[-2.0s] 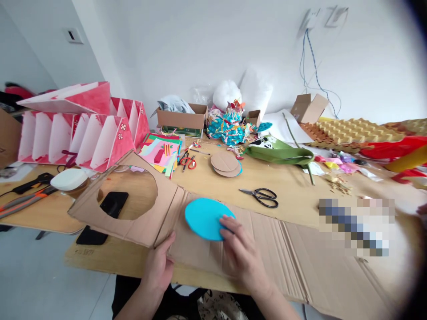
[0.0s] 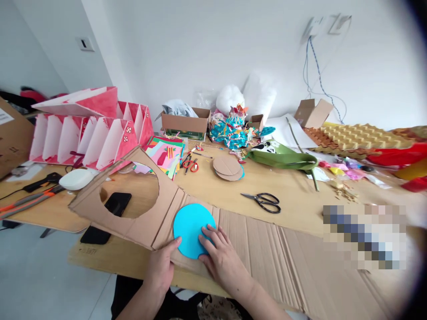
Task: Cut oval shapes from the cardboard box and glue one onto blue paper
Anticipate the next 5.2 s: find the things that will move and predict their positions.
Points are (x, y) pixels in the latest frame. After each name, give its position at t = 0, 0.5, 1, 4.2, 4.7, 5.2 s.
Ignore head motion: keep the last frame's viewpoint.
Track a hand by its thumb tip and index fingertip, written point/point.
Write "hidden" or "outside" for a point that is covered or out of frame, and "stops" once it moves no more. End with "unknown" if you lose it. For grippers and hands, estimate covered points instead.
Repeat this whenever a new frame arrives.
blue paper-covered cardboard disc: (193, 230) (195, 227) (206, 220) (203, 198) stops
long brown cardboard strip: (257, 251) (267, 258) (256, 246) hidden (229, 244) (234, 250)
black scissors: (263, 201) (263, 201) (263, 201) (173, 292) (176, 287) (181, 292)
left hand: (178, 237)/(179, 230) (173, 241)/(173, 227) (191, 222)/(187, 214) unknown
right hand: (201, 255)/(198, 240) (228, 230)/(222, 219) (267, 200)/(270, 207) (170, 283)/(162, 317) (180, 266)/(166, 307) (192, 264)/outside

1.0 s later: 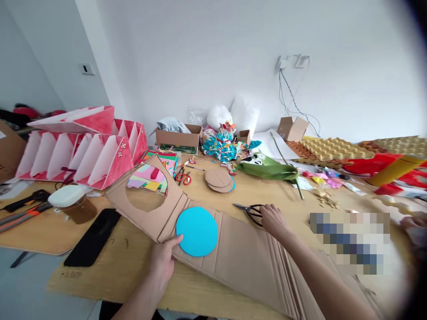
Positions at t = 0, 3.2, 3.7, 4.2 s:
blue paper-covered cardboard disc: (197, 231) (194, 209) stops
long brown cardboard strip: (247, 258) hidden (220, 255) (225, 262)
black scissors: (252, 212) (162, 310) (166, 303) (171, 308)
right hand: (257, 210)/(259, 217) (160, 300)/outside (170, 281)/outside (183, 279)/outside

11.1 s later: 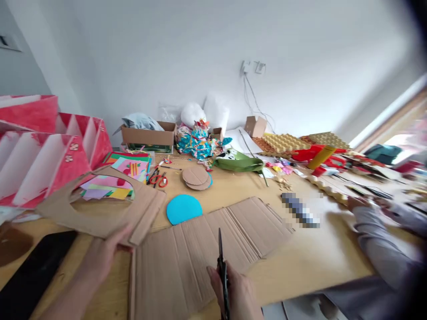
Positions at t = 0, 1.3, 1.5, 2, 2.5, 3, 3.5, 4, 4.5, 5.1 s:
blue paper-covered cardboard disc: (184, 210) (184, 210) (185, 211) (186, 214) (223, 304) outside outside outside outside outside
long brown cardboard strip: (210, 249) (206, 249) (197, 199) (167, 129) (189, 164) (194, 246) (191, 237) (188, 238) (189, 238) (193, 240)
black scissors: (222, 271) (287, 301) (251, 273) (187, 230) outside (220, 299) (219, 269) (217, 276) (252, 292) outside
cardboard piece with oval hole: (107, 203) (124, 188) stops
left hand: (130, 231)/(128, 223) (154, 241)/(148, 233) (142, 223)/(133, 214) (110, 206)/(88, 199) (148, 228)/(135, 223) (168, 290)/(158, 290) (169, 308)/(164, 298) (174, 313)/(173, 284) outside/(173, 283) outside/(179, 289)
right hand: (211, 267)/(216, 283) (265, 288)/(256, 295) (247, 266)/(246, 253) (189, 233)/(189, 229) outside unknown

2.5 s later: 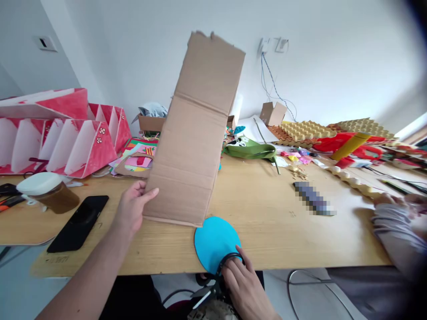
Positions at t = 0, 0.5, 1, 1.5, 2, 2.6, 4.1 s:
blue paper-covered cardboard disc: (217, 244) (206, 253) (194, 264) (191, 264) (195, 269) (205, 268) (221, 276)
long brown cardboard strip: (195, 138) (199, 211) (197, 204) (195, 206) (195, 206) (199, 209) (206, 209)
black scissors: (219, 283) (220, 256) (221, 235) (219, 239) (249, 254) (249, 285) (260, 284)
left hand: (161, 190)/(151, 187) (177, 238)/(169, 239) (177, 250)/(173, 246) (181, 255)/(181, 240) (181, 259)/(181, 239) (185, 268)/(186, 243) (196, 272)/(199, 247)

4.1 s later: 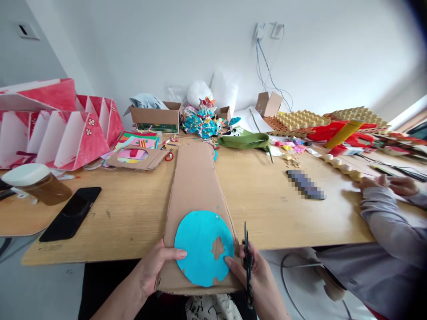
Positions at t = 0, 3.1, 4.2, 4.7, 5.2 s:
blue paper-covered cardboard disc: (204, 248) (230, 219) (226, 219) stops
long brown cardboard strip: (197, 196) (205, 179) stops
black scissors: (248, 260) (259, 258) (261, 255) (258, 255) (262, 253)
left hand: (187, 252)/(191, 232) (226, 226)/(213, 211) (221, 226)/(209, 211) (220, 226)/(211, 214) (220, 227)/(211, 215)
right hand: (226, 258)/(241, 261) (257, 257)/(237, 262) (265, 241)/(245, 271) (261, 240)/(243, 270) (275, 242)/(244, 264)

